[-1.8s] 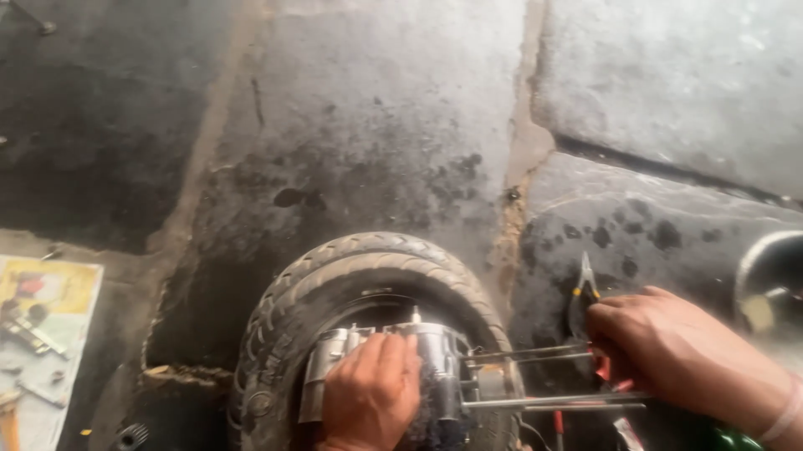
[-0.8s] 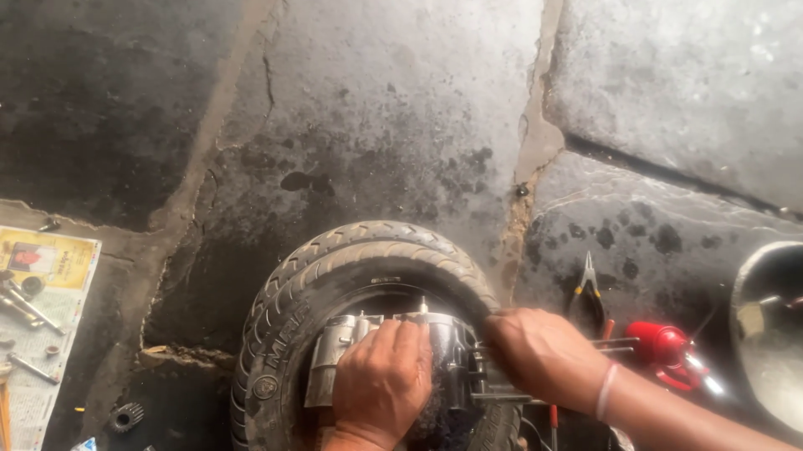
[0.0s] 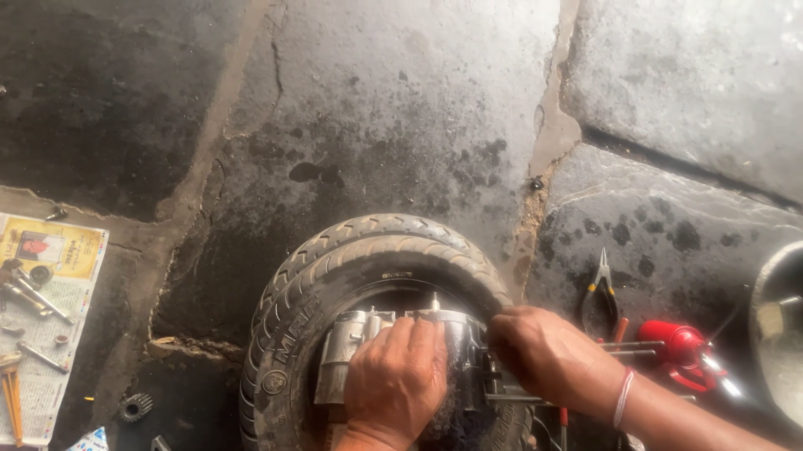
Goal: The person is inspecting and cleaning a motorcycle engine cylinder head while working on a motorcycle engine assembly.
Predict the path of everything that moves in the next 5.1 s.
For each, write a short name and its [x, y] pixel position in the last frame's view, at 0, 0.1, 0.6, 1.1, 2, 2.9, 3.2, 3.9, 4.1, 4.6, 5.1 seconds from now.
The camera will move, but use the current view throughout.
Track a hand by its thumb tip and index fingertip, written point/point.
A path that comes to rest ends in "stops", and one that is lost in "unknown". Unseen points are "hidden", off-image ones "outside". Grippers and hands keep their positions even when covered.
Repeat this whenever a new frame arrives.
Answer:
right hand: [499, 350]/[497, 348] [498, 347]/[492, 342] [502, 351]/[496, 346] [487, 344]/[504, 360] [490, 344]/[507, 353] [528, 297]/[531, 302] [504, 347]/[505, 361] [497, 353]/[504, 364] [498, 352]/[497, 360] [517, 347]/[526, 360] [524, 351]/[525, 362]

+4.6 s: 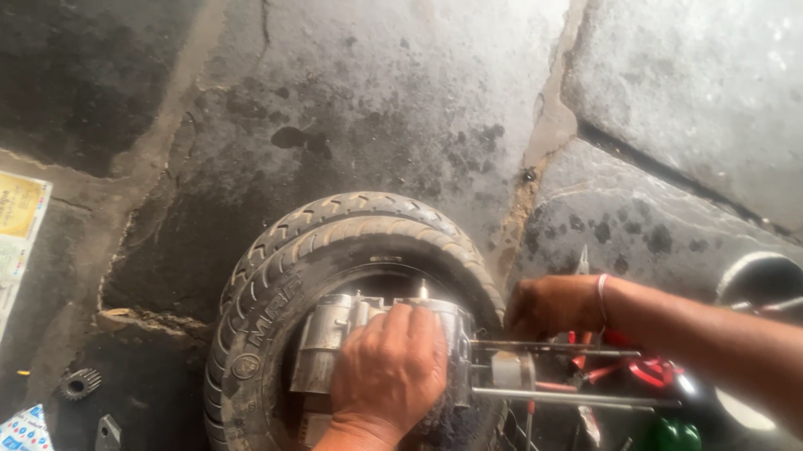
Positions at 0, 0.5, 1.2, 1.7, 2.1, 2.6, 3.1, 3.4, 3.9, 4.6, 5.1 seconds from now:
left hand: [429, 319]/[417, 334] [431, 313]/[416, 334] [538, 424]/[528, 347] [510, 396]/[508, 332] [505, 397]/[521, 333] [497, 402]/[520, 352] [492, 421]/[524, 350] [511, 432]/[516, 337] outside outside outside
right hand: [510, 338]/[518, 352] [518, 343]/[517, 353] [510, 336]/[520, 352] [517, 349]/[525, 358] [552, 338]/[564, 353] [603, 359]/[600, 370] [588, 361]/[585, 368] [628, 374]/[614, 365] outside outside outside

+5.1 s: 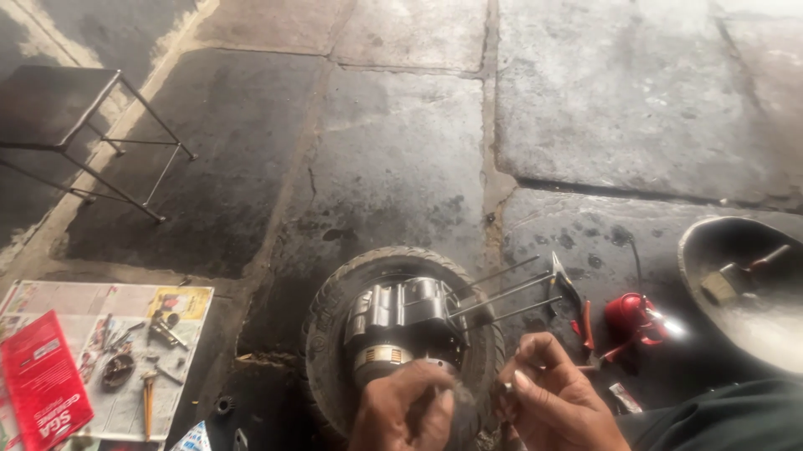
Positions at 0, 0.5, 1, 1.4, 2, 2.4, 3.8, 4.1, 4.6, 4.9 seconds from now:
dark cleaning rag: [454, 420] [475, 386] [541, 348] [481, 338] [485, 352] [470, 315] [466, 321] [468, 320] [459, 316] [468, 314]
small metal scraper blade: [507, 386] [456, 310] [419, 255] hidden hidden hidden hidden hidden hidden hidden
left hand: [443, 396]/[450, 400] [450, 324]/[463, 346] [429, 255]/[432, 257] [424, 273]/[425, 278] [417, 263]/[418, 264] [416, 265]/[417, 266] [418, 264]/[419, 262] stops
right hand: [520, 378]/[521, 356] [481, 403]/[474, 357] [554, 329]/[557, 328] [478, 307]/[476, 300] [490, 335]/[488, 331] [476, 305]/[464, 291] [464, 318]/[458, 305] [472, 321]/[464, 314] [464, 303]/[449, 283] [484, 299]/[471, 288]

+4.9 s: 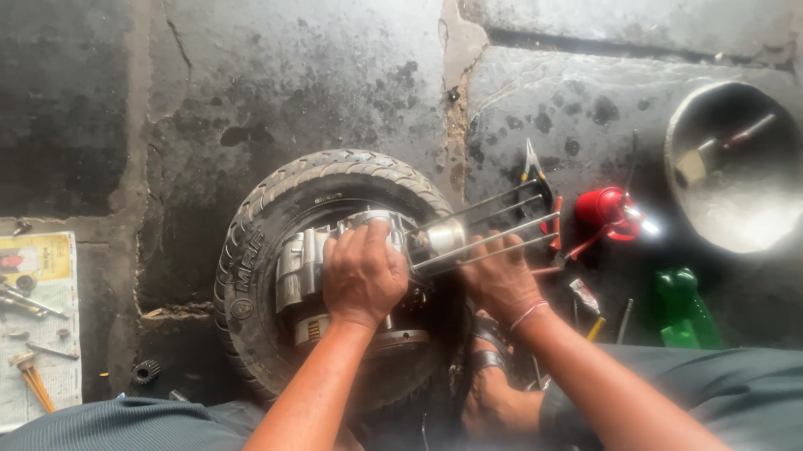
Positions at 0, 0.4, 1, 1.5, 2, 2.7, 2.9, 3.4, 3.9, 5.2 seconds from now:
dark cleaning rag: [454, 286] [480, 257] [531, 210] [619, 272] hidden hidden hidden hidden hidden hidden
small metal scraper blade: hidden hidden hidden hidden [468, 398] [577, 269] hidden hidden hidden hidden
left hand: [382, 247]/[385, 236] [380, 247]/[383, 237] [380, 246]/[383, 237] [381, 247]/[386, 244] [450, 344]/[498, 367] [449, 323]/[442, 292] [407, 274]/[392, 240] [440, 288]/[424, 223] [444, 288]/[427, 221] [457, 277]/[455, 235]
right hand: [475, 266]/[456, 249] [480, 272]/[467, 247] [563, 225]/[516, 197] [652, 294]/[644, 273] [692, 428]/[686, 412] [593, 298]/[579, 275] [586, 219]/[571, 215] [539, 223]/[534, 220] [571, 166]/[561, 165] [476, 254]/[468, 244]

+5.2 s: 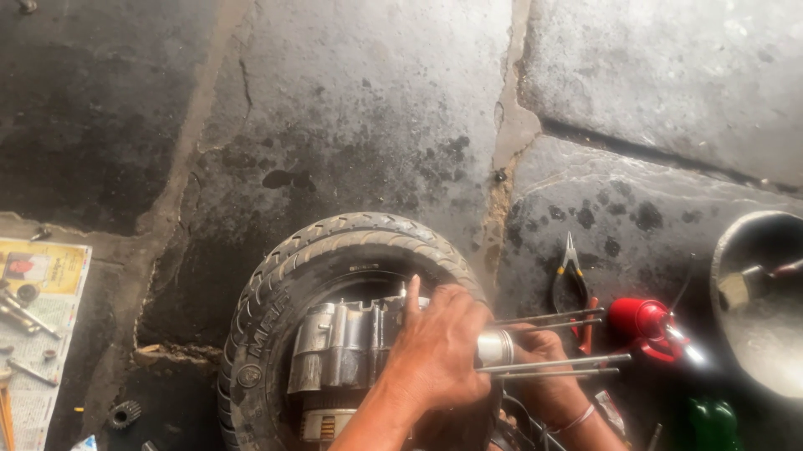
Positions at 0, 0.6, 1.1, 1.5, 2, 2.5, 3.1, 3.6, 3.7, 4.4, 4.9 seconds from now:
left hand: [476, 374]/[480, 326] [475, 377]/[482, 322] [395, 309]/[392, 289] [398, 308]/[391, 287] [398, 308]/[396, 297] [400, 310]/[398, 303] [388, 301]/[393, 289] [391, 294]/[396, 289] [391, 294]/[395, 291] [398, 296]/[400, 289] [398, 290]/[398, 286]
right hand: [495, 345]/[486, 330] [482, 343]/[479, 330] [503, 319]/[461, 336] [472, 339]/[461, 335] [470, 345]/[463, 329] [458, 349]/[453, 328] [510, 341]/[500, 328] [453, 315]/[444, 306] [452, 319]/[445, 313] [441, 310]/[445, 319] [452, 313]/[449, 312]

